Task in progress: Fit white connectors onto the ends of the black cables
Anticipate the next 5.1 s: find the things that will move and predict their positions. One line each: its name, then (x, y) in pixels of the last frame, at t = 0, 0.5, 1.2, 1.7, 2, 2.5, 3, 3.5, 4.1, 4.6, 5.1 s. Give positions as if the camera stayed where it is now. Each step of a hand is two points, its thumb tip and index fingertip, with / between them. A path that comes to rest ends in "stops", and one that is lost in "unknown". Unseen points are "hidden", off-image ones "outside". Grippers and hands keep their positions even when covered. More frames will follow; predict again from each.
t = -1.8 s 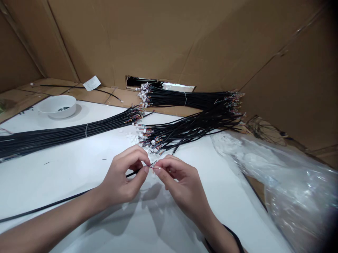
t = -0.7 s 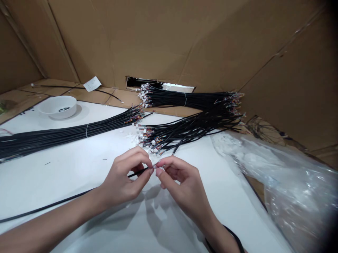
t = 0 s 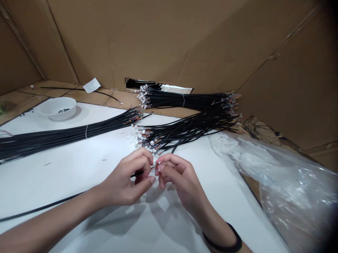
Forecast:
left hand: (154, 176)/(146, 180) (153, 164)/(150, 169) (151, 159)/(149, 161) (154, 165)/(151, 170) (154, 165)/(150, 168) (152, 165)/(150, 169) (149, 164)/(152, 168) (148, 166)/(152, 169) (147, 165)/(151, 170) (145, 165)/(153, 172) (146, 165)/(154, 171)
right hand: (157, 166)/(156, 164) (158, 163)/(158, 162) (154, 170)/(160, 169) (158, 164)/(156, 163) (156, 166)/(155, 160) (155, 167)/(154, 162) (155, 168)/(155, 164) (153, 169)/(154, 167) stops

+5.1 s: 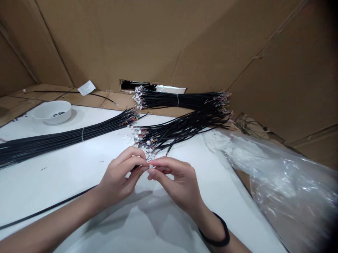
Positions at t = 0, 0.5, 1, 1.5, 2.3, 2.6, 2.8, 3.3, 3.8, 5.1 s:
single black cable: (40, 213) (18, 228) (7, 237) (6, 238) (6, 238) (8, 237) (8, 236) (9, 237) (13, 235) (10, 236)
left hand: (142, 164)/(150, 170) (141, 160)/(146, 161) (143, 159)/(144, 165) (139, 157)/(146, 159) (142, 163)/(144, 162) (141, 163)/(142, 163) (141, 163)/(142, 165) (141, 162)/(144, 165) (147, 167)/(151, 172) (142, 160)/(142, 161)
right hand: (148, 169)/(147, 166) (148, 169)/(148, 165) (148, 168)/(148, 164) (148, 169)/(148, 164) (150, 168)/(153, 161) (150, 169)/(151, 160) (150, 168)/(152, 162) (157, 159)/(157, 165) (152, 162)/(153, 169) (151, 170)/(146, 171)

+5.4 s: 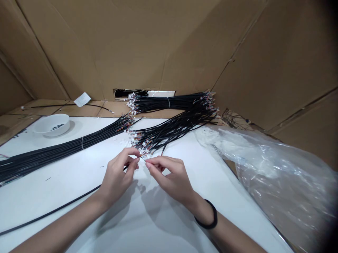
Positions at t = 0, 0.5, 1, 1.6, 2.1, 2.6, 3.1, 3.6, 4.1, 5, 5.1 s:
single black cable: (40, 217) (39, 207) (42, 207) (49, 204) (47, 203) (48, 203) (47, 202) (47, 201) (48, 199) (41, 205) (40, 208)
left hand: (138, 160)/(139, 156) (141, 158)/(145, 159) (147, 164)/(145, 168) (147, 168)/(150, 170) (146, 167)/(148, 167) (144, 165)/(147, 167) (142, 165)/(147, 161) (141, 163)/(146, 166) (139, 163)/(144, 166) (143, 156)/(142, 149) (144, 156)/(142, 149)
right hand: (148, 163)/(144, 165) (147, 161)/(144, 163) (151, 153)/(153, 166) (151, 160)/(152, 167) (149, 166)/(151, 170) (148, 164)/(150, 164) (148, 165)/(149, 171) (148, 165)/(149, 170) (149, 165)/(148, 174) (152, 160)/(150, 169) (153, 162)/(150, 169)

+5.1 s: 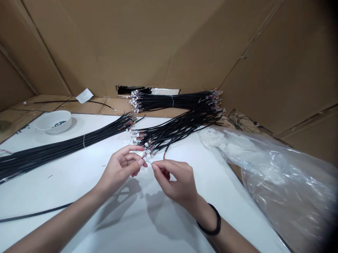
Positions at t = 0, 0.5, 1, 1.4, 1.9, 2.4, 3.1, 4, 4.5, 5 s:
single black cable: (40, 212) (31, 224) (29, 225) (36, 223) (40, 222) (33, 224) (37, 219) (37, 219) (22, 227) (25, 226)
left hand: (146, 159)/(144, 150) (149, 158)/(146, 153) (149, 162)/(144, 153) (150, 165)/(144, 156) (150, 169)/(142, 159) (151, 169)/(141, 157) (149, 168)/(140, 161) (149, 167)/(149, 166) (152, 168)/(153, 175) (150, 168)/(148, 173)
right hand: (155, 165)/(152, 173) (153, 166)/(149, 172) (152, 165)/(151, 174) (156, 156)/(155, 165) (146, 166)/(150, 171) (150, 164)/(152, 172) (150, 164)/(152, 163) (150, 165)/(150, 169) (149, 165)/(151, 170) (151, 164)/(155, 175)

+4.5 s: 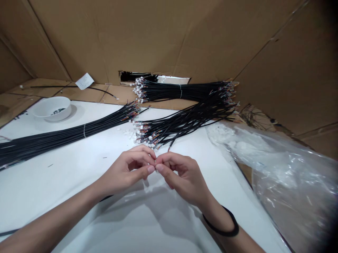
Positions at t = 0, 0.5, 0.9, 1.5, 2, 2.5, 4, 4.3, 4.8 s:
single black cable: (9, 232) (13, 231) (28, 224) (44, 211) (49, 208) (47, 210) outside outside (103, 204)
left hand: (157, 167)/(158, 174) (155, 166)/(153, 172) (151, 167)/(154, 171) (148, 170)/(155, 173) (148, 169)/(153, 173) (147, 167)/(153, 171) (147, 169)/(152, 176) (149, 169)/(154, 176) (155, 167)/(153, 168)
right hand: (155, 163)/(156, 168) (157, 162)/(160, 174) (153, 165)/(160, 177) (157, 168)/(165, 176) (157, 168)/(164, 178) (157, 166)/(165, 177) (151, 171)/(165, 181) (153, 171)/(163, 179) (154, 168)/(153, 167)

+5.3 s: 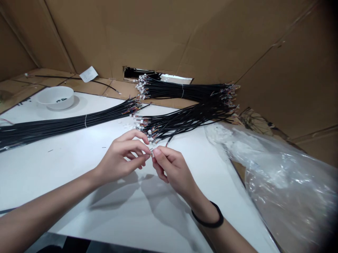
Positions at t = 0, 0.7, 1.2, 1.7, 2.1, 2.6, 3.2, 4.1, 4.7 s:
single black cable: (7, 211) (16, 205) (20, 203) (20, 202) (19, 202) (17, 203) (14, 206) (16, 204) (15, 202)
small white connector: (153, 153) (153, 157) (150, 160) (148, 163) (148, 164) (150, 161) stops
left hand: (148, 155)/(152, 157) (151, 158)/(150, 160) (153, 161)/(146, 164) (147, 166)/(141, 166) (148, 168)/(139, 167) (148, 162)/(140, 165) (152, 159)/(142, 162) (150, 162)/(145, 164) (150, 164)/(142, 166)
right hand: (153, 147)/(158, 166) (152, 149)/(156, 167) (149, 153)/(154, 172) (147, 154)/(151, 173) (148, 155)/(151, 174) (149, 153)/(152, 171) (148, 153)/(151, 170) (148, 152)/(149, 168) (148, 153)/(150, 171)

